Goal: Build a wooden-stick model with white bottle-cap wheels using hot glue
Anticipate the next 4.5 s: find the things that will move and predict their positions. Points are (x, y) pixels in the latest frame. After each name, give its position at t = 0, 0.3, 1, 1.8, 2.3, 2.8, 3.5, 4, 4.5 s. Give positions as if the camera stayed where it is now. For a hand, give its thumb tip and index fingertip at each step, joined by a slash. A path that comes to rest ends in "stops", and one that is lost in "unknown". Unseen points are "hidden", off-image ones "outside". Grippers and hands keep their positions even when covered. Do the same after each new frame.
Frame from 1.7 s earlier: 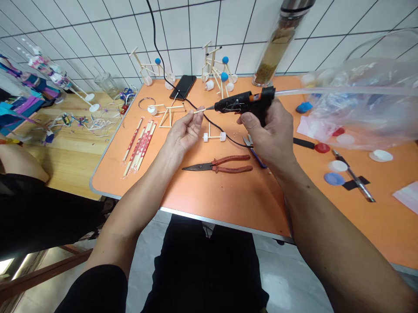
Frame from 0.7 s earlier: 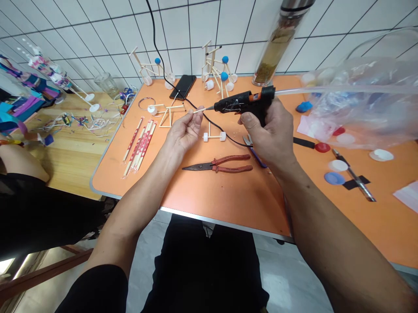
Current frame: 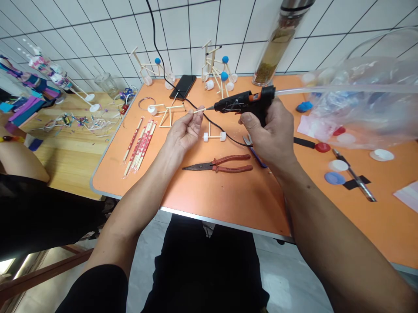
black hot glue gun: (248, 103) (249, 103) (249, 103) (258, 95) (269, 108) (265, 112) stops
short wooden stick: (199, 110) (199, 110) (199, 111) (198, 111) (202, 112) (207, 114) (218, 133) (238, 114) (232, 122)
left hand: (193, 113)/(196, 108) (193, 112)/(195, 109) (193, 113)/(196, 107) (193, 112)/(196, 106) (196, 113)/(201, 107) (201, 113)/(208, 108) (220, 117)/(214, 125) (209, 133)/(202, 133) unknown
right hand: (242, 111)/(246, 105) (243, 110)/(246, 106) (242, 111)/(245, 106) (254, 102)/(255, 105) (263, 116)/(271, 112) (266, 124)/(267, 122) (209, 126)/(215, 130) (229, 114)/(240, 116) (227, 123)/(233, 123)

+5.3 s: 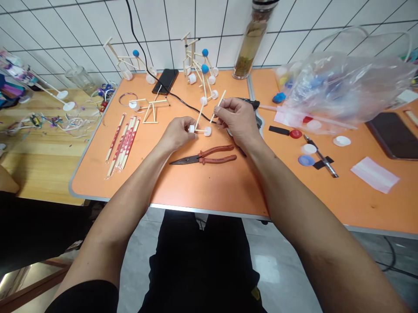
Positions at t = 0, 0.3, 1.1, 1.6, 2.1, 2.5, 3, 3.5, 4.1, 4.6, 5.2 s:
short wooden stick: (218, 106) (212, 111) (209, 115) (208, 115) stops
right hand: (210, 109)/(220, 112) (207, 116)/(214, 116) (202, 115)/(209, 120) (202, 117)/(207, 120) stops

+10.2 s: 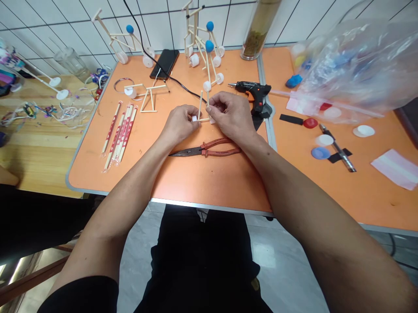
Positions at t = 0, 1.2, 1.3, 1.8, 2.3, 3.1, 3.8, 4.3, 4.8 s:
left hand: (197, 126)/(200, 120) (214, 99)/(201, 92) (215, 95)/(202, 90) (211, 93)/(205, 88) (210, 93)/(206, 92) (210, 92)/(203, 93) stops
right hand: (201, 106)/(208, 111) (200, 103)/(208, 111) (200, 103)/(209, 111) (202, 103)/(208, 111) (201, 103)/(209, 111) (216, 90)/(215, 97) (222, 89)/(220, 95) stops

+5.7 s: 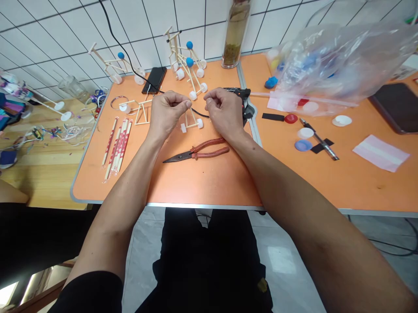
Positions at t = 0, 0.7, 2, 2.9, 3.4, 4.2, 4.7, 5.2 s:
right hand: (202, 97)/(203, 102) (206, 102)/(203, 102) (184, 123)/(173, 123) (159, 176)/(165, 179) stops

